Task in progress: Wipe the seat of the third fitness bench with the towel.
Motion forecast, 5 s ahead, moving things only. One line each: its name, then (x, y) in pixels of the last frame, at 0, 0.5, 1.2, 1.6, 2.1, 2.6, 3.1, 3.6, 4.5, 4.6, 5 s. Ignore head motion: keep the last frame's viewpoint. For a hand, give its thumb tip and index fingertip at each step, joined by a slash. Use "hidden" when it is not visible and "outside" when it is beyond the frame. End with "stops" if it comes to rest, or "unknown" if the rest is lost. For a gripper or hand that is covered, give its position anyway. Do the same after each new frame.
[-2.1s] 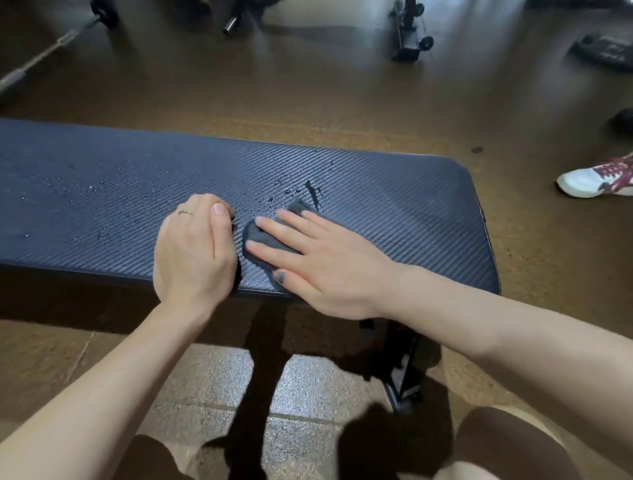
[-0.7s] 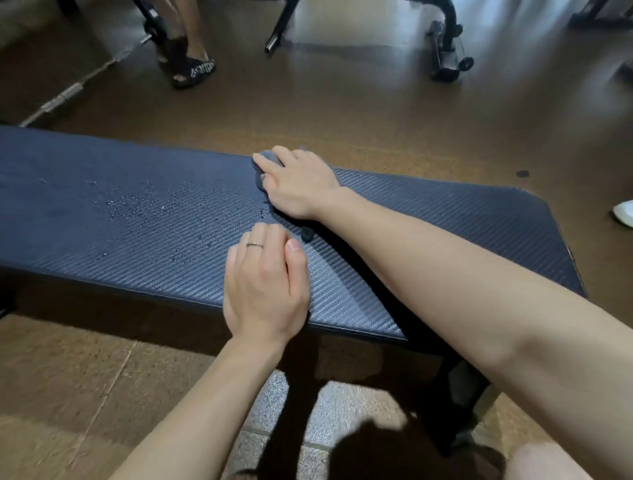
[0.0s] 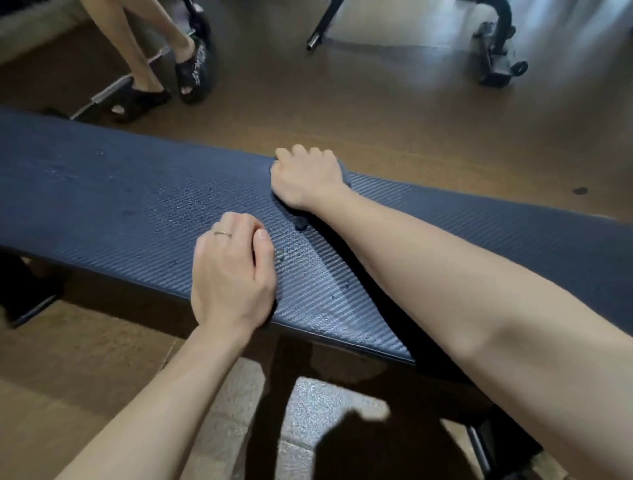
dark gray towel: (309, 183) (364, 190) (288, 211) (261, 204) (267, 210) (293, 274) (266, 272) (217, 282) (254, 294) (231, 283) (151, 215)
left hand: (256, 228)/(261, 240) (204, 216)/(206, 229) (199, 220)/(203, 233) (187, 217)/(196, 230) (185, 219)/(193, 230) (189, 221)/(194, 231) (184, 217)/(192, 229) (122, 219)/(125, 211) (103, 229)/(108, 215) (104, 230)/(108, 216) (77, 222)/(76, 206)
right hand: (279, 165)/(285, 164) (330, 164)/(340, 174) (277, 230)/(268, 204) (244, 225)/(233, 198) (242, 228)/(231, 198) (292, 310)/(264, 277) (260, 307)/(233, 268) (226, 319)/(173, 296) (288, 336)/(225, 313) (251, 328)/(198, 307) (146, 233)/(130, 214)

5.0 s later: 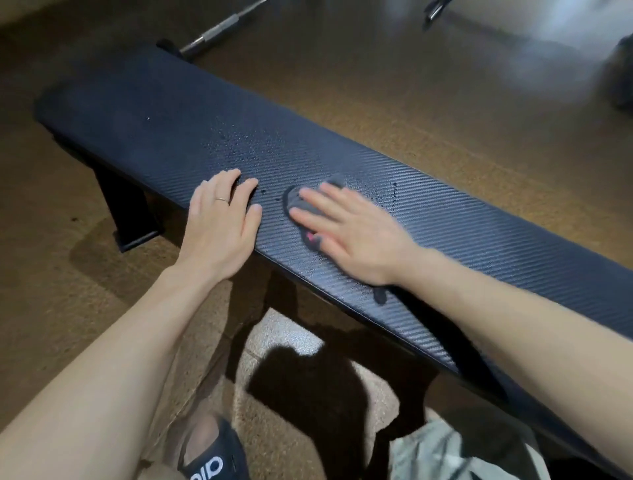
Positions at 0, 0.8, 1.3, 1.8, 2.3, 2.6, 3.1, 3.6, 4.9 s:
dark gray towel: (321, 216) (382, 171) (385, 188) (439, 251) (373, 238) (295, 155) (406, 186) (324, 149) (277, 237)
left hand: (253, 204)/(246, 184) (273, 213)/(278, 180) (278, 217)/(292, 190) (280, 217)/(291, 188) (234, 154)/(245, 146) (236, 158)/(250, 152) (234, 157)/(248, 151) (227, 155)/(246, 150) (169, 162)/(174, 145)
right hand: (317, 233)/(299, 207) (363, 172)/(366, 150) (368, 196)/(373, 170) (412, 231)/(445, 220) (338, 242)/(363, 215) (274, 157)/(279, 136) (397, 156)/(403, 170) (308, 159)/(318, 136) (291, 282)/(250, 252)

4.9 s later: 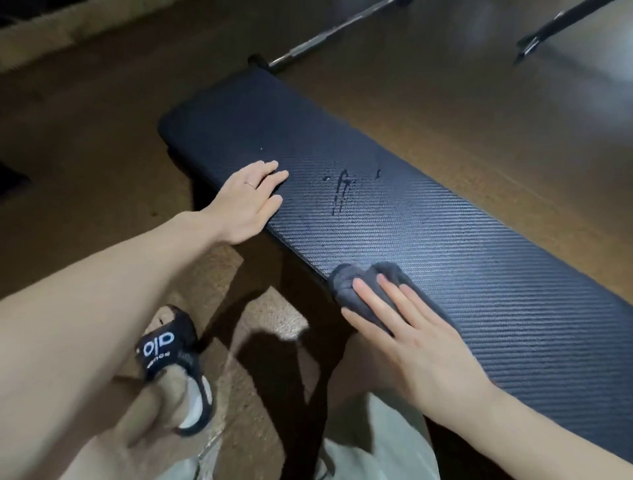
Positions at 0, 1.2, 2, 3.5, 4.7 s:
dark gray towel: (381, 297) (312, 239) (352, 201) (377, 166) (244, 96)
left hand: (279, 198)/(280, 177) (235, 166)/(221, 142) (242, 161)/(220, 142) (226, 142)/(216, 138) (207, 103)/(205, 97)
right hand: (391, 349)/(350, 306) (310, 278)/(282, 242) (335, 228)/(332, 198) (364, 146)/(378, 140) (228, 100)/(241, 84)

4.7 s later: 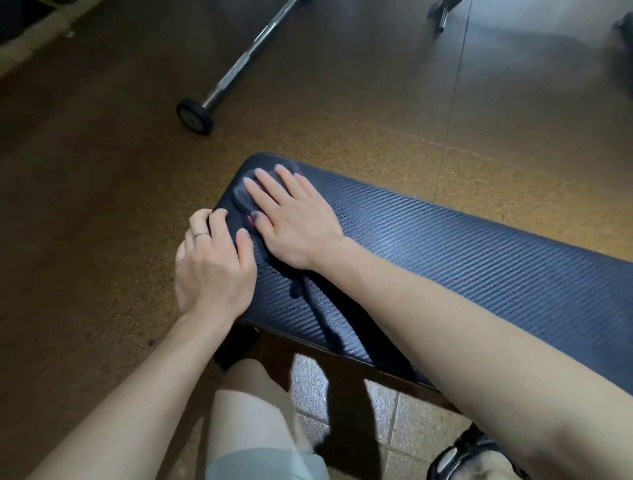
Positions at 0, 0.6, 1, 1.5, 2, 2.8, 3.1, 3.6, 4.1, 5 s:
dark gray towel: (272, 200) (405, 216) (275, 175) (318, 195) (253, 234) (242, 289) (213, 284) (214, 236) (240, 251) (237, 198)
left hand: (238, 232)/(222, 219) (238, 231)/(224, 218) (233, 233)/(225, 214) (233, 234)/(222, 217) (188, 255)/(194, 247) (155, 277)/(203, 260) (147, 278)/(203, 269) (165, 270)/(188, 257) (182, 273)/(190, 261) (177, 278)/(191, 265)
right hand: (259, 215)/(257, 183) (396, 218)/(396, 191) (257, 165)/(263, 143) (308, 199)/(303, 171) (251, 259)/(235, 228) (247, 323)/(218, 287) (235, 321)/(199, 293) (199, 253)/(183, 229) (239, 277)/(226, 242) (223, 191)/(223, 189)

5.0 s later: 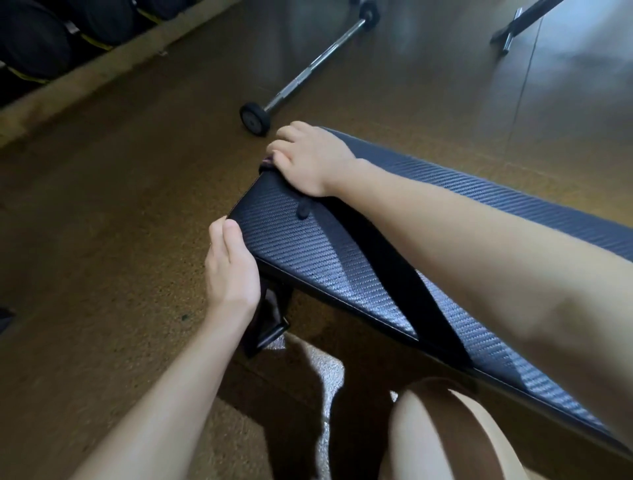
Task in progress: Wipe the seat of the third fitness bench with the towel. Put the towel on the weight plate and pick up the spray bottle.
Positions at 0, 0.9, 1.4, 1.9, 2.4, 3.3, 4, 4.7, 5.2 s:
dark gray towel: (287, 163) (325, 165) (195, 237) hidden hidden hidden hidden hidden hidden
left hand: (222, 222)/(235, 219) (221, 215)/(241, 218) (132, 203)/(187, 241) unknown
right hand: (276, 152)/(275, 157) (304, 171)/(309, 145) (201, 220)/(190, 225) unknown

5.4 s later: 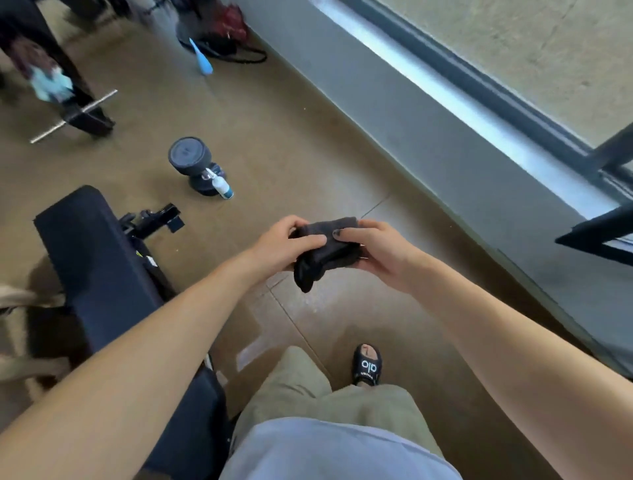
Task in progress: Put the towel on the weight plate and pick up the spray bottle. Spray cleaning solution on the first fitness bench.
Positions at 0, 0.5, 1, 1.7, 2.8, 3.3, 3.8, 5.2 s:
dark gray towel: (325, 251) (236, 134) (193, 112) (189, 152) (187, 152) (187, 152) hidden hidden
white spray bottle with blue label: (220, 184) (220, 184) (220, 184) (220, 184) (217, 184) (181, 148) (110, 64) (107, 137)
left hand: (323, 239)/(314, 234) (229, 124)/(218, 116) (181, 107)/(170, 103) (186, 156)/(172, 154) (208, 172)/(207, 174) (151, 119)/(152, 127) (98, 24)/(75, 35) (89, 163)/(69, 182)
right hand: (337, 237)/(333, 234) (241, 121)/(244, 122) (193, 99)/(193, 99) (188, 144)/(189, 140) (214, 181)/(210, 180) (162, 135)/(162, 135) (50, 16)/(67, 23) (69, 133)/(54, 127)

